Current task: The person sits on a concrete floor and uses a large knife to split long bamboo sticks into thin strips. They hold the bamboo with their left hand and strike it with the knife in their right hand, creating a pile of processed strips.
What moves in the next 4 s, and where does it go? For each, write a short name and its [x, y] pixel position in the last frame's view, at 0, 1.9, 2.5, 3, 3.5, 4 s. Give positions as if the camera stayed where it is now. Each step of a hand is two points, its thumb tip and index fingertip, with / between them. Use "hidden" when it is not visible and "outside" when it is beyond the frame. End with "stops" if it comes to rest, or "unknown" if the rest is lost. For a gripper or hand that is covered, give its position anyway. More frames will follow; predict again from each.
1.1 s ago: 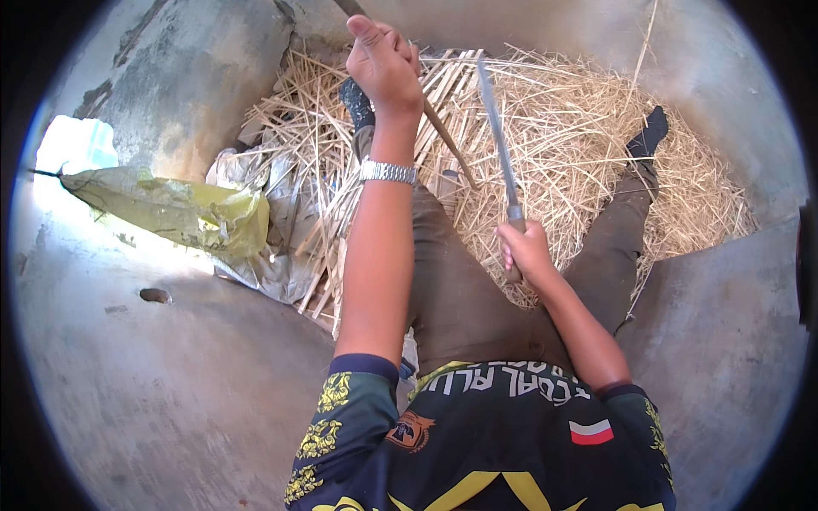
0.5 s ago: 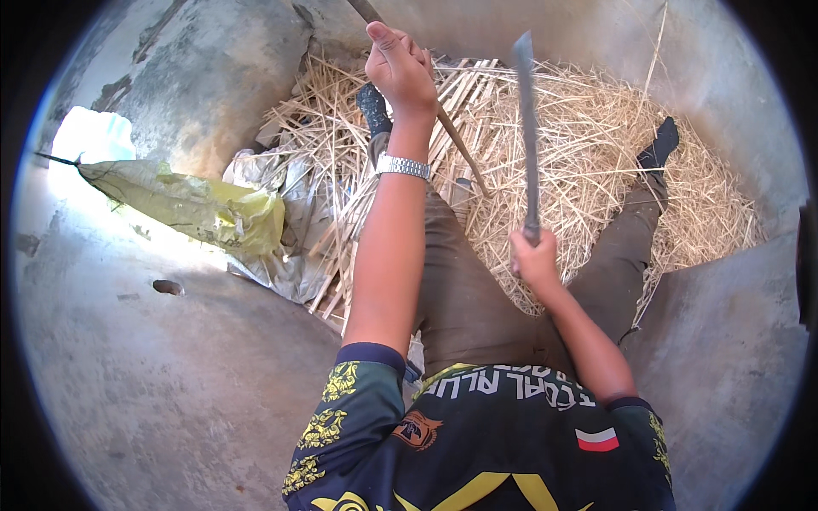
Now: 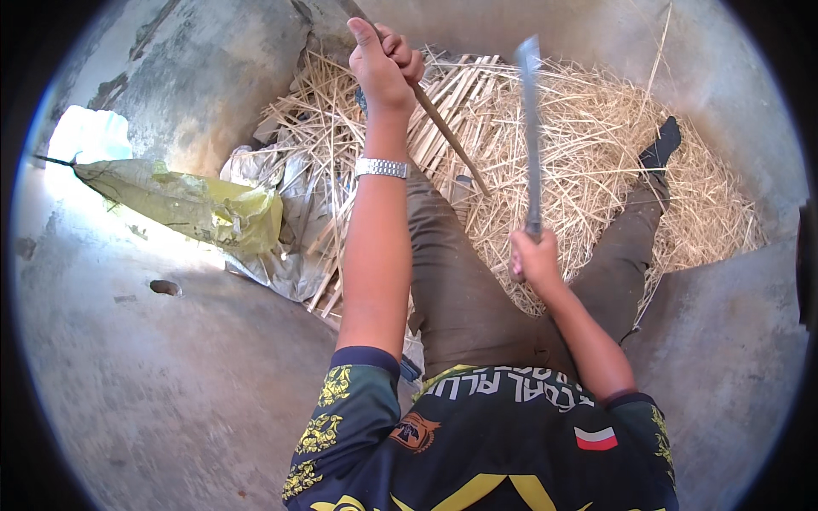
large knife with wooden handle: [533, 160] [524, 154] [516, 151] [518, 150] [504, 138] [498, 210]
long bamboo strip: [426, 102] [414, 121] [434, 107] [444, 106] [421, 115] [448, 118]
left hand: [344, 23]/[386, 52] [322, 47]/[363, 69] [350, 21]/[392, 55] [371, 16]/[410, 51] [327, 40]/[373, 66] [373, 32]/[413, 59]
right hand: [508, 239]/[514, 247] [501, 230]/[508, 248] [506, 231]/[512, 245] [505, 232]/[517, 248] [494, 220]/[500, 235] [493, 246]/[503, 250]

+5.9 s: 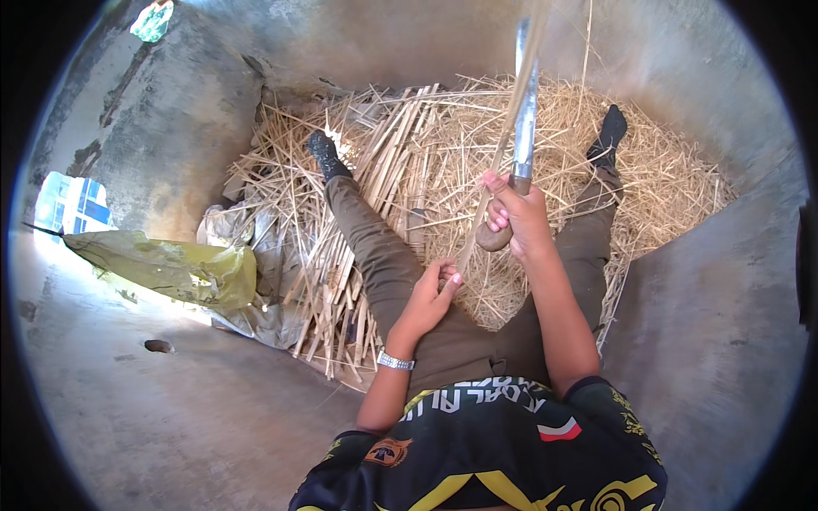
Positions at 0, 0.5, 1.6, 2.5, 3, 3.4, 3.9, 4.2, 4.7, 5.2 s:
large knife with wooden handle: [524, 134] [561, 119] [479, 244] [473, 224] [537, 173] [545, 149] [554, 117] [601, 59] [631, 73] [640, 86]
long bamboo strip: [511, 121] [524, 161] [434, 253] [445, 246] [495, 230] [502, 220] [514, 192] [516, 215] [506, 182] [523, 193]
left hand: [461, 278]/[457, 264] [478, 291]/[498, 300] [442, 293]/[448, 305] [449, 301]/[447, 324] [480, 312]/[477, 340] [478, 316]/[475, 347] [472, 314]/[466, 346] [453, 335]/[444, 366] [430, 312]/[419, 339] [446, 310]/[433, 334]
right hand: [490, 175]/[491, 186] [519, 168]/[526, 183] [475, 258]/[488, 267] [503, 249]/[509, 249] [548, 203]/[553, 201] [562, 195]/[569, 199] [582, 141]/[591, 149] [615, 112]/[624, 126] [638, 111]/[642, 120] [647, 115]/[650, 128]

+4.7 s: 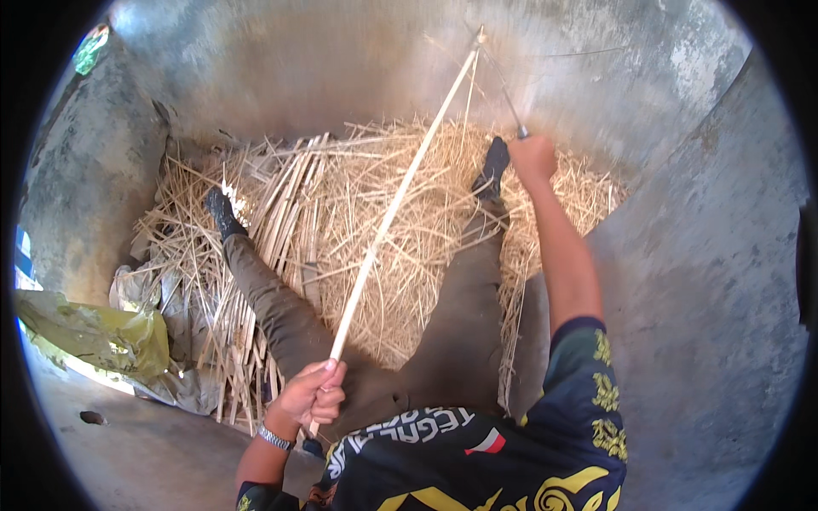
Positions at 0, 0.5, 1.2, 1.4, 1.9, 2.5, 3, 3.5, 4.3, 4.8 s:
large knife with wooden handle: [510, 105] [521, 116] [463, 165] [547, 81] [486, 87] [466, 153] [420, 149] [425, 260] [564, 124] [505, 171]
long bamboo strip: [383, 230] [402, 238] [416, 238] [425, 245] [446, 249] [429, 247] [398, 233] [411, 233] [415, 233] [386, 279]
left hand: [328, 362]/[324, 388] [344, 358]/[337, 382] [346, 383]/[334, 404] [348, 394]/[338, 417] [347, 405]/[339, 428] [375, 355]/[379, 381] [354, 350]/[353, 387] [360, 362]/[360, 394] [367, 376]/[364, 405] [356, 337]/[360, 362]
right hand: [517, 140]/[522, 148] [528, 142]/[531, 154] [542, 141]/[547, 149] [571, 128]/[575, 137] [525, 133]/[530, 138] [488, 168]/[486, 150] [492, 178]/[491, 164] [486, 166]/[498, 181] [553, 129]/[559, 138] [486, 231]/[490, 249]

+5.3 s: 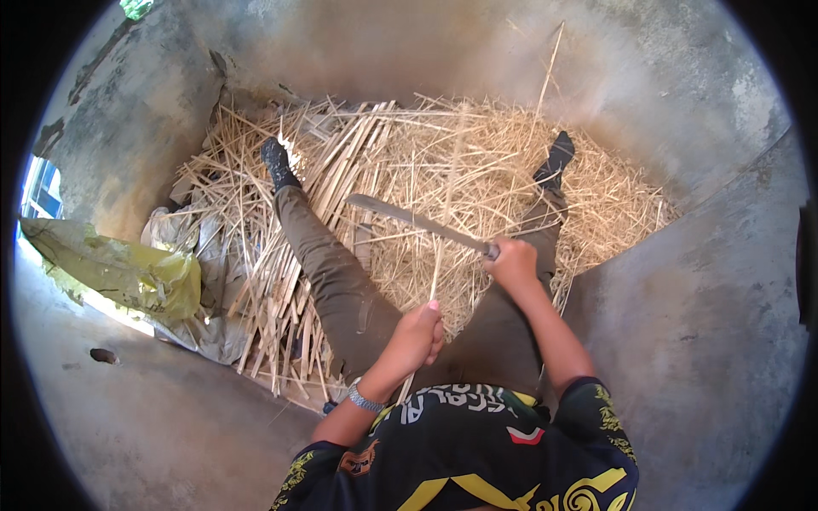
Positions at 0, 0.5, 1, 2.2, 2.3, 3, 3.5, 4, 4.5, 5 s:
large knife with wooden handle: [432, 226] [446, 197] [496, 182] [499, 195] [452, 247] [517, 187] [562, 127] [564, 136] [590, 154] [610, 152]
long bamboo strip: [438, 255] [428, 250] [463, 262] [453, 239] [463, 235] [511, 245] [505, 237] [498, 262] [502, 271] [512, 260]
left hand: [433, 303]/[434, 327] [421, 302]/[418, 325] [439, 336]/[424, 352] [415, 327]/[418, 351] [418, 332]/[417, 353] [439, 353]/[431, 371] [435, 356]/[428, 374] [439, 357]/[432, 376] [447, 357]/[438, 375] [439, 360]/[434, 379]
right hand: [489, 257]/[493, 256] [509, 229]/[514, 229] [548, 209]/[554, 206] [545, 235]/[553, 241] [525, 246]/[532, 253] [590, 189]/[595, 195] [604, 167]/[610, 170] [598, 179]/[605, 182] [610, 174]/[620, 179] [595, 199]/[601, 210]

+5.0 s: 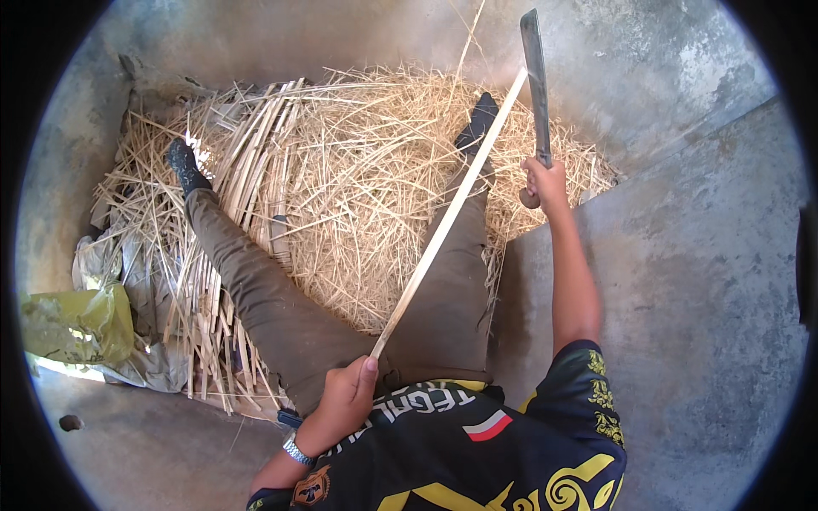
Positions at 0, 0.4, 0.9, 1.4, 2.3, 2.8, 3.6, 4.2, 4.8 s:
large knife with wooden handle: [541, 112] [377, 226] [379, 221] [545, 135] [476, 188] [471, 185] [471, 183] [445, 182] [352, 116]
long bamboo strip: [437, 240] [397, 231] [383, 228] [396, 227] [87, 233] [100, 200] [102, 156] [158, 132] [324, 40]
left hand: [373, 360]/[373, 380] [360, 327]/[364, 352] [349, 336]/[356, 362] [350, 328]/[366, 330] [146, 202]/[151, 204] [83, 209]/[124, 194] unknown
right hand: [525, 162]/[532, 173] [458, 229]/[464, 233] [448, 226]/[452, 226] [503, 163]/[511, 177] [452, 208]/[462, 218] [449, 208]/[459, 218] [449, 208]/[461, 219] [420, 205]/[427, 214] [321, 167]/[317, 186]

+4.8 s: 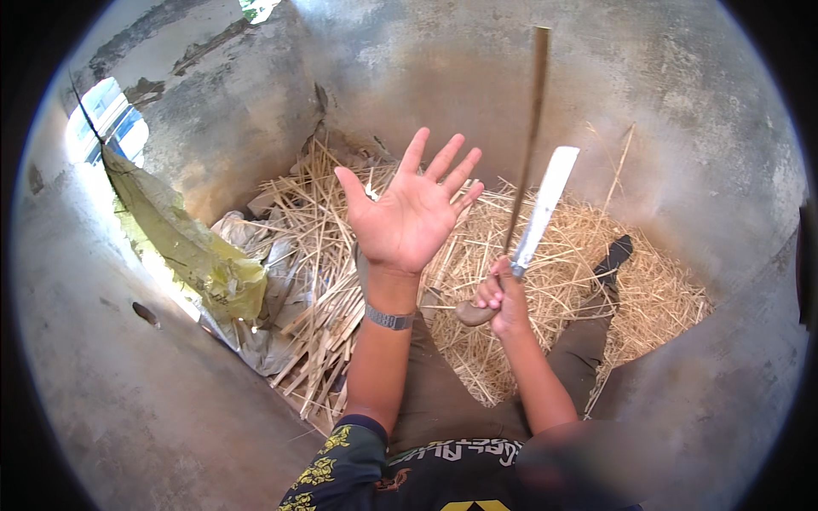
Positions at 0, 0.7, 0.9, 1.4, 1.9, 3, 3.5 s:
large knife with wooden handle: [534, 230] [551, 259] [553, 254] [573, 259] [569, 256] [513, 253] [484, 257]
long bamboo strip: [527, 166] [573, 222] [574, 232] [603, 247] [610, 230] [429, 242] [423, 256]
left hand: [340, 166]/[437, 132] [441, 376]/[414, 361] [456, 423]/[473, 400] [419, 404]/[434, 373] [344, 332]/[400, 376] outside [349, 111]/[431, 103]
right hand: [505, 259]/[496, 273] [530, 278]/[516, 292] [535, 281]/[520, 297] [555, 287]/[536, 302] [539, 292]/[524, 308] [481, 314]/[480, 316] [462, 312]/[469, 320]

